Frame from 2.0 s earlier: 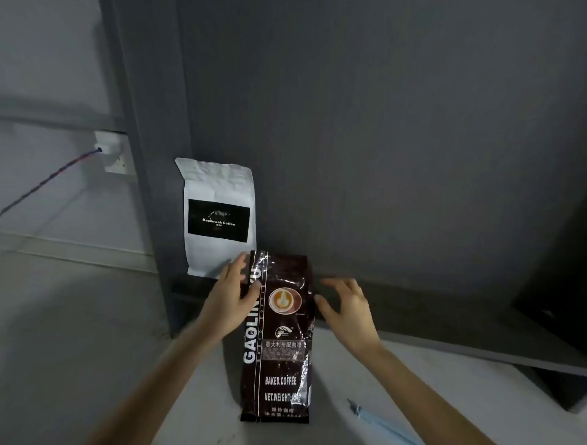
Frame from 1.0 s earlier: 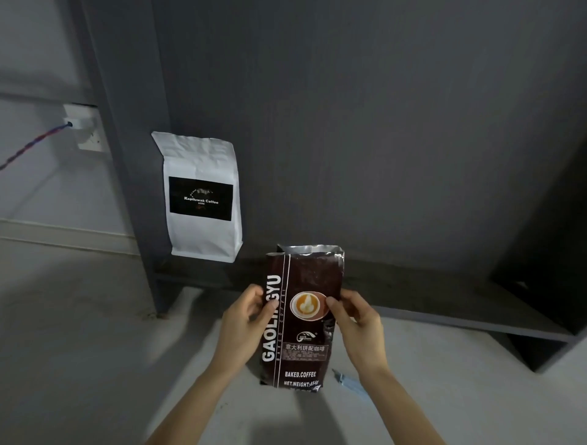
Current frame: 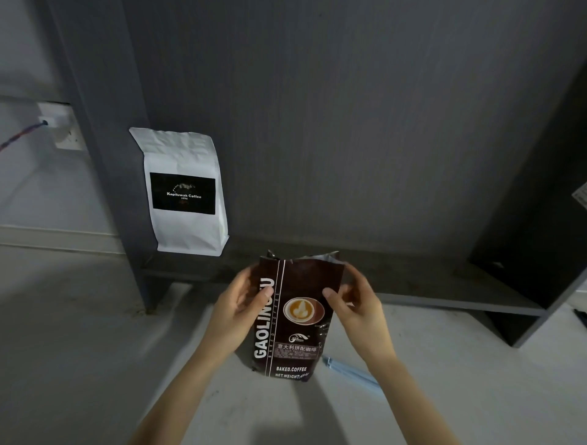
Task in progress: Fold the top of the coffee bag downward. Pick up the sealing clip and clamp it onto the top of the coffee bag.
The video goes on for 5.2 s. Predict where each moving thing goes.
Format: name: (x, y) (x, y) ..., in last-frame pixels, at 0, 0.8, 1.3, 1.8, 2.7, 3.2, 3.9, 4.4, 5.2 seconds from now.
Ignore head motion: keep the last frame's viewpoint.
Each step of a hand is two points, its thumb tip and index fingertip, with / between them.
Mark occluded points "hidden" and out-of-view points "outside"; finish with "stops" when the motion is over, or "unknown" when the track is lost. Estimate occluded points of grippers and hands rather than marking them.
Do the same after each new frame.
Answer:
dark brown coffee bag: (295, 326) (293, 336) (292, 329) (292, 323) (291, 314) stops
light blue sealing clip: (358, 375) (358, 375) (358, 375) (358, 375) (358, 375) (358, 375) (365, 377) (377, 376) (357, 354)
left hand: (271, 290)/(267, 264) (254, 296)/(282, 297) (266, 303)/(269, 279) (270, 299)/(271, 293) (267, 287)/(261, 280) (266, 287)/(253, 276) (324, 346)/(322, 323) (366, 372)/(344, 349) (339, 327)/(348, 320)
right hand: (325, 290)/(332, 265) (332, 307)/(313, 303) (321, 305)/(324, 287) (323, 298)/(321, 298) (316, 289)/(317, 289) (335, 297)/(330, 300) (372, 384)/(370, 365) (383, 396)/(380, 380) (348, 350)/(342, 337)

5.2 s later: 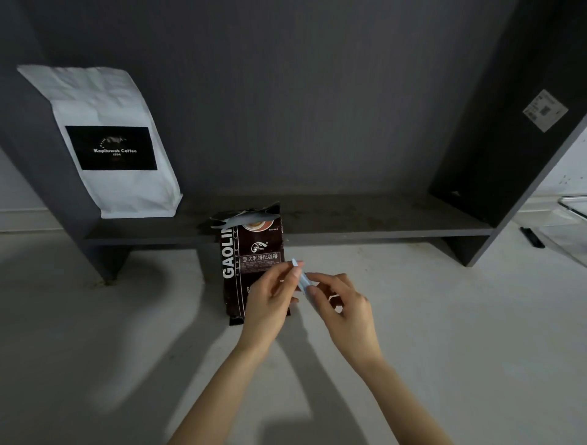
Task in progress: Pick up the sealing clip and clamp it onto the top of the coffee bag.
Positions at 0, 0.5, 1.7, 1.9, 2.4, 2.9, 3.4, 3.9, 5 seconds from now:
dark brown coffee bag: (253, 262) (253, 262) (253, 262) (253, 262) (254, 266) (259, 274) (262, 286) stops
light blue sealing clip: (309, 286) (295, 292) (257, 284) (265, 270) (307, 190) (301, 208) (252, 238) (239, 252) (228, 251)
left hand: (298, 267)/(307, 260) (275, 261)/(291, 262) (233, 262)/(240, 252) (217, 246)/(230, 240) (221, 206)/(227, 205) (235, 243)/(237, 232) (237, 258)/(233, 243) (237, 262)/(236, 247) (225, 255)/(233, 251)
right hand: (310, 288)/(303, 276) (292, 289)/(287, 270) (304, 301)/(293, 299) (315, 281)/(303, 280) (346, 217)/(335, 214) (340, 230)/(330, 230) (296, 245)/(299, 240) (283, 249)/(286, 238) (284, 250)/(286, 243)

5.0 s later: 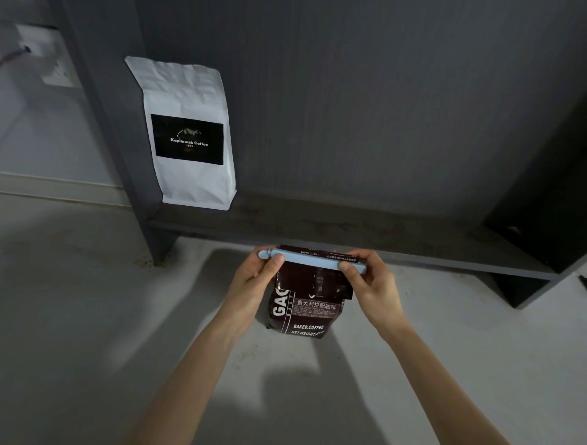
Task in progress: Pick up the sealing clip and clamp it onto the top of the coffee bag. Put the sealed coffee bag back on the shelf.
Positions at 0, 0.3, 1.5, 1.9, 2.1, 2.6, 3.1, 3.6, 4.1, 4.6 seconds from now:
dark brown coffee bag: (308, 295) (309, 295) (312, 294) (312, 293) (312, 293) (312, 292) (310, 290) (306, 254) (272, 157) (271, 155)
light blue sealing clip: (312, 261) (311, 260) (314, 258) (313, 256) (313, 256) (312, 252) (312, 250) (309, 203) (274, 117) (274, 122)
left hand: (283, 258)/(288, 255) (282, 257)/(288, 252) (283, 252)/(290, 241) (284, 254)/(287, 240) (283, 255)/(286, 243) (287, 270)/(287, 247) (284, 298)/(289, 278) (279, 259)/(283, 246) (246, 172)/(248, 168) (257, 197)/(244, 177)
right hand: (340, 262)/(344, 256) (338, 262)/(344, 256) (338, 262)/(347, 257) (341, 265)/(346, 256) (342, 263)/(345, 255) (338, 275)/(343, 263) (334, 295)/(336, 287) (334, 256)/(334, 253) (304, 182)/(305, 166) (288, 197)/(297, 168)

